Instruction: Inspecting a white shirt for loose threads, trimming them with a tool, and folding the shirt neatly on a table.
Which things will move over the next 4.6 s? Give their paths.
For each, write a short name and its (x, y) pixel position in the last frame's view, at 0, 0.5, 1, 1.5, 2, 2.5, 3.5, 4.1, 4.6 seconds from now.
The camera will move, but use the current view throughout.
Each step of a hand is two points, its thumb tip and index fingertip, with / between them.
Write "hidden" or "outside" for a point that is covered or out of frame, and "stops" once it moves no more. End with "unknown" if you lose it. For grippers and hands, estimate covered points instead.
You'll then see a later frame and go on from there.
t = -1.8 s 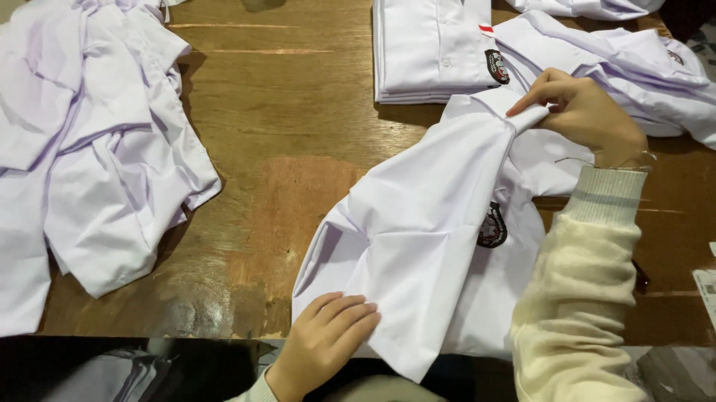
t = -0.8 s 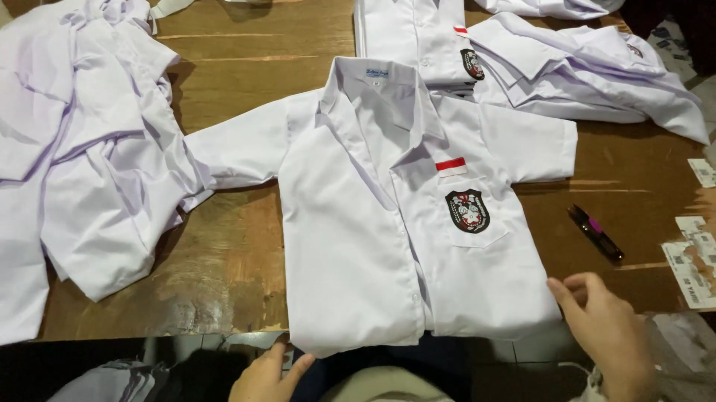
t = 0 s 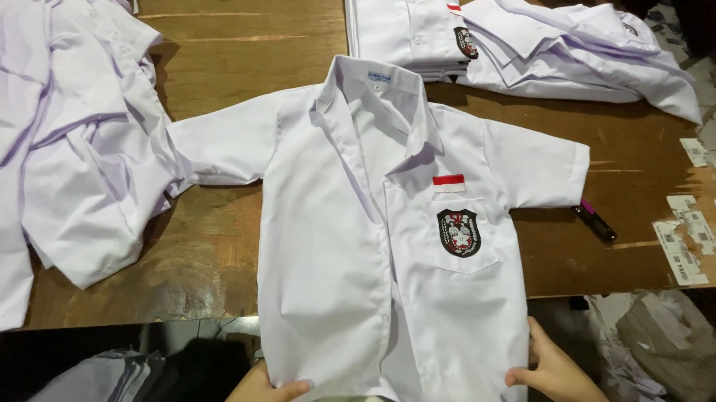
white short-sleeved shirt with badge: (389, 223) (389, 227) (388, 222) (390, 203) (384, 207) (384, 206) (385, 206) (384, 209) (381, 216)
black and purple thread snips: (594, 219) (594, 219) (594, 219) (603, 225) (625, 204) (624, 194) (621, 174) (620, 181) (632, 209)
left hand: (308, 384)/(288, 354) (316, 367)/(298, 353) (311, 345)/(293, 336) (358, 242)/(369, 231) (443, 131)/(411, 137) (402, 119)/(402, 98) (406, 98)/(396, 90) (402, 101)/(396, 91) (400, 108)/(412, 98)
right hand: (501, 377)/(510, 315) (474, 327)/(492, 332) (462, 321)/(470, 321) (590, 241)/(609, 218) (616, 222)/(638, 224) (535, 149)/(545, 144) (574, 193)/(579, 217) (575, 202)/(589, 197) (572, 167)/(585, 180)

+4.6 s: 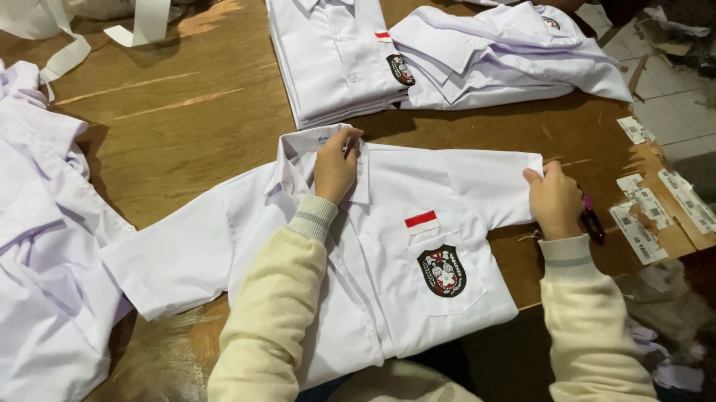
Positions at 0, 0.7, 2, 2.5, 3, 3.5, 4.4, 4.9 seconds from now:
white short-sleeved shirt with badge: (358, 255) (363, 251) (341, 271) (352, 260) (357, 260) (358, 255) stops
left hand: (353, 147)/(362, 135) (355, 147)/(363, 131) (279, 167)/(272, 151) (266, 161)/(258, 157) (268, 156)/(260, 152) (287, 149)/(283, 142) (294, 149)/(280, 129) (299, 146)/(284, 134)
right hand: (529, 170)/(543, 179) (470, 193)/(474, 167) (338, 254)/(347, 253) (354, 245)/(359, 248) (360, 217)/(358, 206) (341, 163)/(338, 145) (373, 146)/(371, 138) (367, 139)/(372, 135)

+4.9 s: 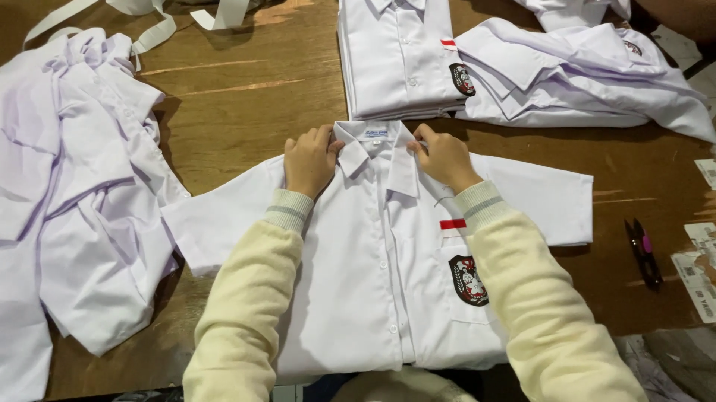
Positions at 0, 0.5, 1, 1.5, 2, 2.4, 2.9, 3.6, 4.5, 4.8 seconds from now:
white short-sleeved shirt with badge: (386, 252) (388, 253) (385, 253) (386, 253) (382, 252) (390, 250) (390, 257) (389, 265) stops
left hand: (344, 142)/(331, 128) (338, 135)/(331, 120) (391, 139)/(397, 124) (395, 130)/(394, 123) (326, 131)/(335, 117) (282, 156)/(269, 164) (249, 154)/(239, 163) (370, 201)/(347, 212) (386, 256)/(378, 256) (387, 262)/(381, 264)
right hand: (410, 144)/(416, 141) (404, 143)/(411, 139) (434, 157)/(432, 147) (440, 149)/(443, 152) (401, 252)/(405, 248) (392, 401)/(402, 349) (438, 391)/(440, 388) (439, 218)/(451, 207) (393, 155)/(387, 140) (379, 180)/(379, 159)

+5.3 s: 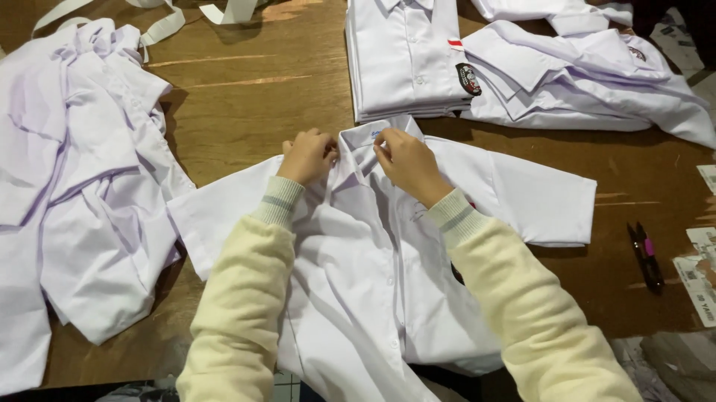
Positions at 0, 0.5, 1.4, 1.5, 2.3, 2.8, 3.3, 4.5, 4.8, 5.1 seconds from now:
left hand: (334, 156)/(333, 148) (334, 146)/(329, 139) (353, 147)/(337, 131) (354, 148)/(337, 131) (355, 119)/(340, 122) (352, 116)/(352, 115) (350, 128)/(345, 126) (376, 160)/(361, 145) (382, 167)/(363, 138) (383, 166)/(364, 140)
right hand: (378, 150)/(379, 145) (365, 164)/(359, 154) (374, 177)/(360, 165) (375, 177)/(357, 165) (365, 159)/(365, 149) (373, 165)/(368, 154) (371, 165)/(369, 159) (397, 157)/(408, 125) (394, 163)/(404, 133) (390, 161)/(404, 132)

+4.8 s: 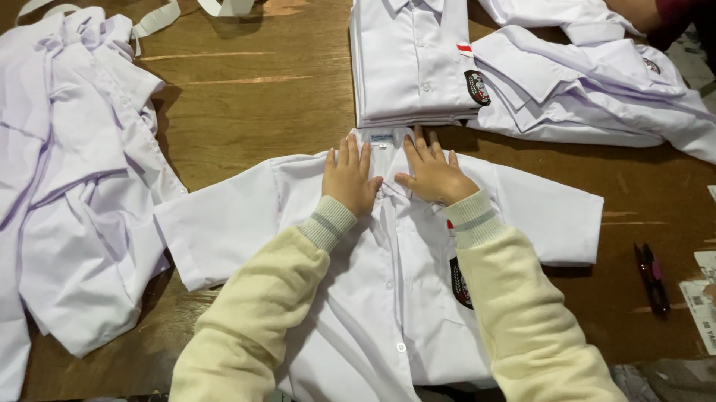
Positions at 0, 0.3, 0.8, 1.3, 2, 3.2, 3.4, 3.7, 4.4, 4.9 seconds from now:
left hand: (384, 177)/(365, 146) (384, 176)/(365, 147) (385, 178)/(366, 147) (386, 177)/(368, 139) (385, 184)/(367, 139) outside/(406, 399) outside outside outside (408, 204)/(393, 190)
right hand: (396, 173)/(407, 142) (392, 172)/(407, 141) (382, 176)/(406, 144) (379, 182)/(406, 143) (388, 180)/(405, 142) (425, 339)/(454, 344) (413, 355)/(449, 368) (409, 349)/(435, 351) (425, 372)/(447, 368) (419, 176)/(409, 171)

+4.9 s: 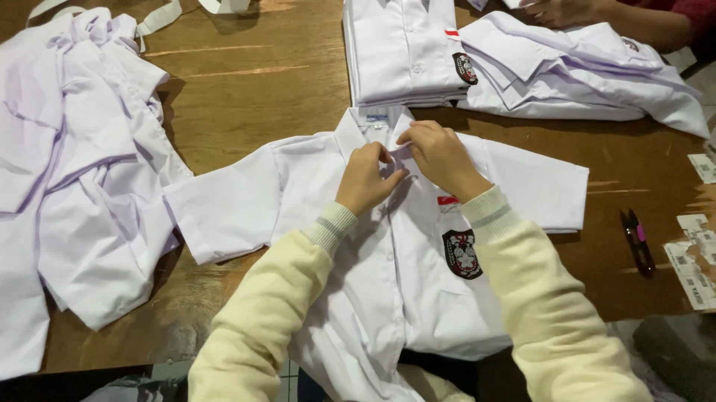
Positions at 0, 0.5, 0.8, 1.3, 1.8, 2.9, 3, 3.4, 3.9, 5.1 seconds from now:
left hand: (403, 174)/(389, 161) (394, 155)/(389, 151) (386, 155)/(387, 153) (382, 150)/(389, 153) (355, 149)/(369, 139) (377, 160)/(371, 150) (380, 160)/(370, 154) (375, 179)/(371, 169) (382, 156)/(375, 156) (399, 167)/(396, 165)
right hand: (413, 147)/(404, 142) (403, 123)/(415, 111) (400, 123)/(405, 126) (404, 130)/(391, 119) (416, 153)/(400, 146) (405, 141)/(408, 142) (404, 152)/(409, 151) (399, 164)/(409, 179) (404, 167)/(407, 171) (487, 159)/(501, 162)

